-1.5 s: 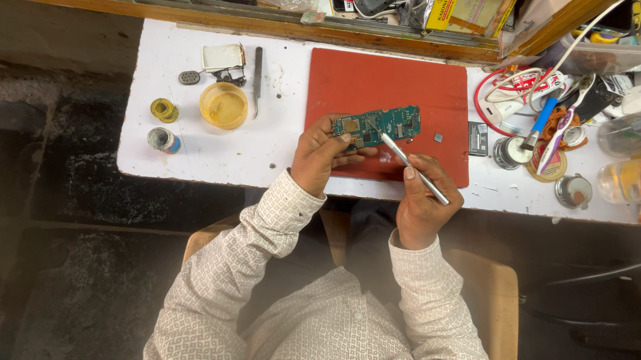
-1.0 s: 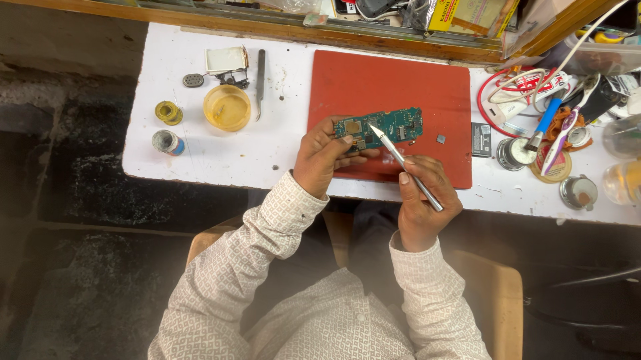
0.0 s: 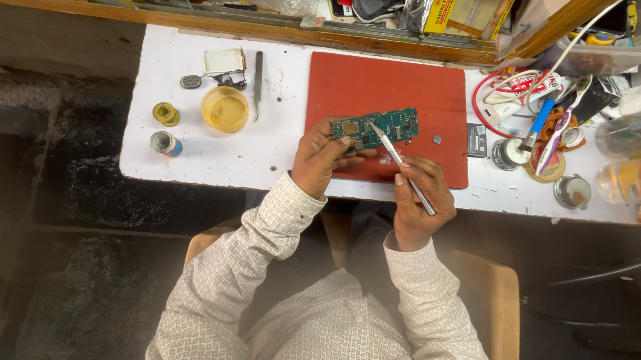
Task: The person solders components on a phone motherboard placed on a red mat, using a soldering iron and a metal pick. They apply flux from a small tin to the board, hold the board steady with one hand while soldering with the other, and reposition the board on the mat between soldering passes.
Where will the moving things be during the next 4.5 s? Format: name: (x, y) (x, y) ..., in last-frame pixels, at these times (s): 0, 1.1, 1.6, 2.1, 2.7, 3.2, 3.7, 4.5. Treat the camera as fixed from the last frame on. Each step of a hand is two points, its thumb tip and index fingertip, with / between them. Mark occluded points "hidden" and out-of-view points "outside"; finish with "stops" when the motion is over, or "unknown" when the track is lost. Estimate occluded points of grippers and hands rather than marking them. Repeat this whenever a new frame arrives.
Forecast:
right hand: (397, 174)/(403, 166) (403, 173)/(408, 164) (400, 176)/(407, 168) (401, 173)/(407, 165) (399, 176)/(403, 169) (398, 177)/(402, 170) (401, 172)/(405, 164) (421, 170)/(421, 159)

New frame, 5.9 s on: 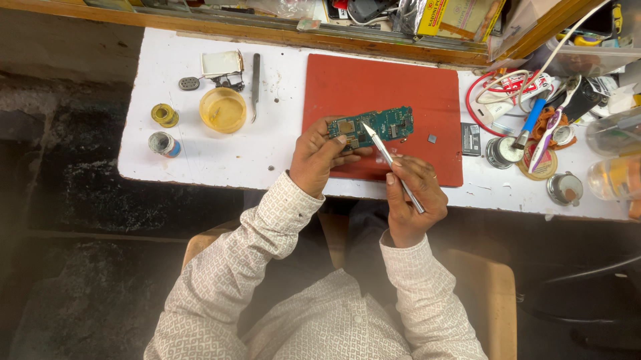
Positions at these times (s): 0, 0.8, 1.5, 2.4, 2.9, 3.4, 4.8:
silver craft knife: (393, 167) (392, 169) (394, 170) (395, 172) (397, 172) (412, 165) (409, 162)
right hand: (390, 173)/(395, 164) (389, 174)/(393, 166) (392, 175)/(394, 168) (392, 177)/(395, 170) (393, 176)/(397, 171) (414, 167)/(415, 157) (413, 163)/(415, 154)

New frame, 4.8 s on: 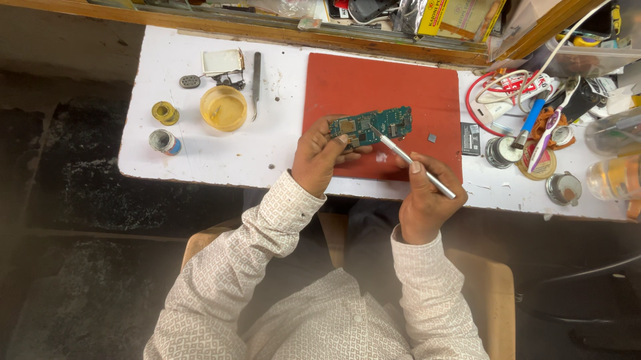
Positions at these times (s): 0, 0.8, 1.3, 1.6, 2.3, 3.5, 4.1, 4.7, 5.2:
silver craft knife: (411, 161) (397, 168) (392, 172) (399, 173) (395, 174) (412, 165) stops
right hand: (414, 162)/(416, 153) (393, 181)/(391, 173) (389, 184)/(384, 178) (391, 184)/(390, 180) (389, 184)/(389, 181) (408, 168)/(417, 161) (411, 171)/(420, 163) (409, 170)/(418, 163) (406, 170)/(414, 163)

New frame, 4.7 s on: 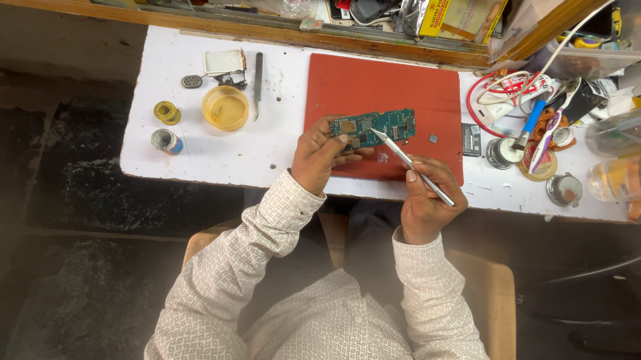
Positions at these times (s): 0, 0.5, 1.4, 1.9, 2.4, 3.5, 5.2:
green phone motherboard: (373, 127) (373, 128) (373, 127) (373, 128) (373, 127) (363, 132) (345, 134)
silver craft knife: (412, 166) (409, 167) (408, 168) (403, 163) (405, 161) (434, 97) (427, 103)
left hand: (343, 133)/(352, 123) (342, 135)/(351, 123) (343, 133)/(351, 124) (344, 134)/(352, 124) (343, 134)/(352, 124) (350, 146)/(349, 116) (322, 150)/(322, 117)
right hand: (408, 171)/(417, 164) (405, 170)/(413, 164) (405, 171)/(413, 167) (400, 168)/(410, 159) (403, 167)/(412, 159) (441, 112)/(435, 101) unknown

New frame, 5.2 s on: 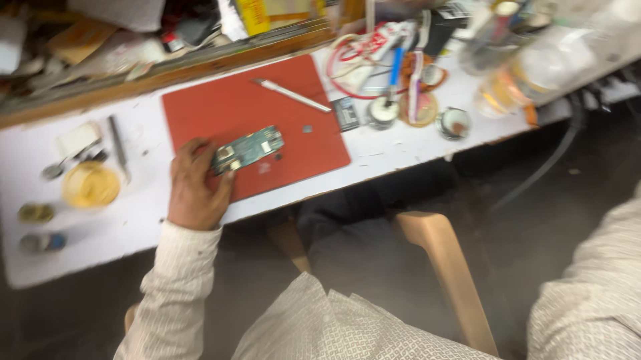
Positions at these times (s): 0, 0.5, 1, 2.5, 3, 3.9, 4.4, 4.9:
green phone motherboard: (247, 150) (253, 150) (263, 146) (271, 150) stops
black soldering iron: hidden hidden (510, 149) (346, 122) (327, 184) (318, 185) stops
left hand: (232, 174)/(215, 145) (239, 174)/(220, 148) (251, 173)/(232, 139) (257, 179)/(241, 144) stops

